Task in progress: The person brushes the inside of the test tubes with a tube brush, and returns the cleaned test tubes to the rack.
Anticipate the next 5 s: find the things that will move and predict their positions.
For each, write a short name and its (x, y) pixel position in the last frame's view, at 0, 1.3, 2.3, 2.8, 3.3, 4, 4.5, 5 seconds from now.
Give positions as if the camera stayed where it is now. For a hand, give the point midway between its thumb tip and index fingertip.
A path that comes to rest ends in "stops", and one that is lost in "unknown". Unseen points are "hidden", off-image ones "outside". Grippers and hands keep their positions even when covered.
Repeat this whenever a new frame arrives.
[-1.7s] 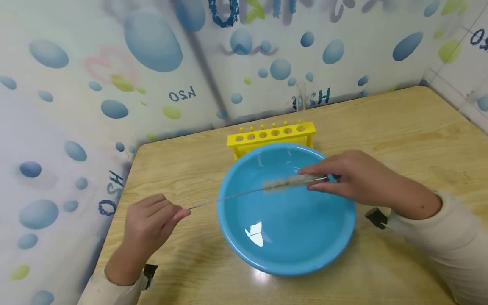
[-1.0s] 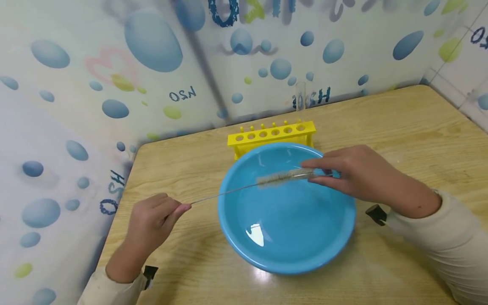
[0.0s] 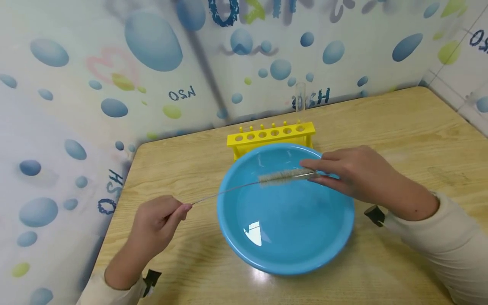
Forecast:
wire tube brush with pale bristles: (246, 185) (260, 192) (276, 189) (283, 182) (290, 186) (300, 187) (305, 187) (300, 183)
clear glass test tube: (332, 172) (333, 183) (332, 181) (332, 177) (330, 181) (330, 179) stops
left hand: (184, 213) (201, 216) (217, 213) (227, 210) (233, 212) (250, 214) (257, 213) (250, 198)
right hand: (306, 176) (298, 188) (296, 188) (300, 180) (298, 187) (294, 186) (296, 188) (295, 183)

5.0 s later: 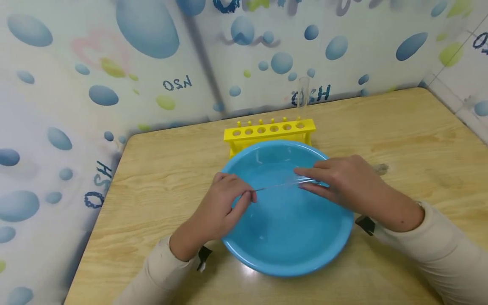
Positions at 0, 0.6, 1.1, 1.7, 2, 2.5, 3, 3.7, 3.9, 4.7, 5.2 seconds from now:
wire tube brush with pale bristles: (301, 182) (296, 180) (297, 180) (302, 178) (302, 177) (297, 178) (299, 185) (294, 183) (293, 186) (285, 203) (278, 191)
clear glass test tube: (331, 177) (327, 176) (327, 176) (333, 173) (333, 171) (328, 173) (331, 180) (329, 176) (329, 178) (330, 194) (327, 183)
left hand: (249, 197) (233, 195) (243, 191) (248, 184) (247, 188) (237, 193) (242, 193) (232, 204) (234, 209) (227, 214) (218, 213)
right hand: (295, 183) (293, 181) (293, 181) (297, 177) (297, 177) (294, 177) (292, 187) (292, 179) (291, 185) (297, 201) (297, 186)

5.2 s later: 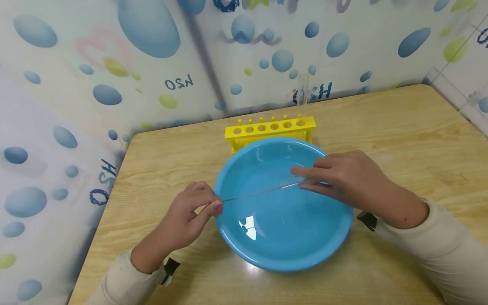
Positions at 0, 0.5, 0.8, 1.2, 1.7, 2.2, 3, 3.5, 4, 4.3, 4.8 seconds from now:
wire tube brush with pale bristles: (278, 188) (272, 197) (271, 194) (269, 188) (264, 192) (262, 190) (256, 190) (253, 193) (249, 192) (246, 192) (243, 192)
clear glass test tube: (326, 180) (327, 187) (328, 183) (328, 178) (330, 181) (329, 177) (328, 177) (329, 179) (331, 173) (333, 173) (336, 173)
left hand: (219, 210) (217, 207) (215, 209) (213, 205) (207, 203) (205, 205) (197, 207) (191, 205) (187, 214) (184, 212) (179, 208)
right hand: (296, 183) (295, 193) (297, 189) (300, 184) (299, 187) (302, 184) (305, 183) (305, 186) (308, 179) (309, 180) (312, 181)

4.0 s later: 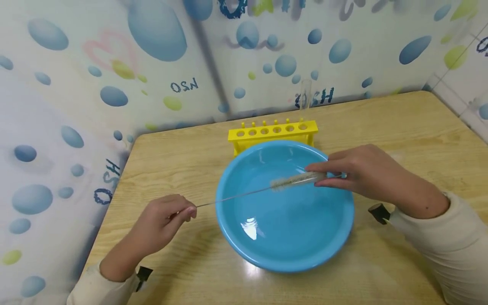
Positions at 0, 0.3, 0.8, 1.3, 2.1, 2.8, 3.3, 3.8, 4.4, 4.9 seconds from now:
wire tube brush with pale bristles: (252, 193) (248, 193) (245, 193) (240, 193) (235, 194) (234, 195) (233, 195) (232, 198) (227, 196) (233, 188)
clear glass test tube: (332, 175) (335, 175) (338, 175) (338, 174) (337, 172) (338, 173) (337, 172) (337, 173) (337, 163) (316, 142)
left hand: (191, 214) (187, 211) (183, 207) (176, 207) (175, 214) (173, 214) (168, 210) (169, 215) (175, 214) (192, 194)
right hand: (310, 180) (311, 181) (314, 183) (314, 183) (314, 179) (318, 178) (317, 179) (315, 181) (316, 171) (303, 145)

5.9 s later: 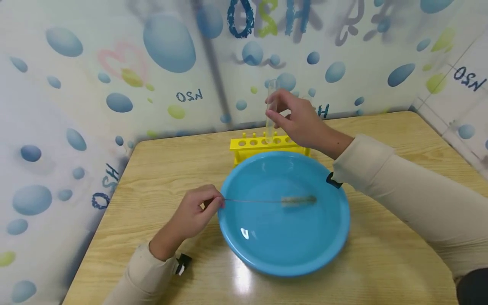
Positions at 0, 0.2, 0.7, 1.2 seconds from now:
clear glass test tube: (271, 114) (269, 115) (264, 131) (265, 129)
right hand: (263, 110) (260, 111) (257, 129) (258, 128)

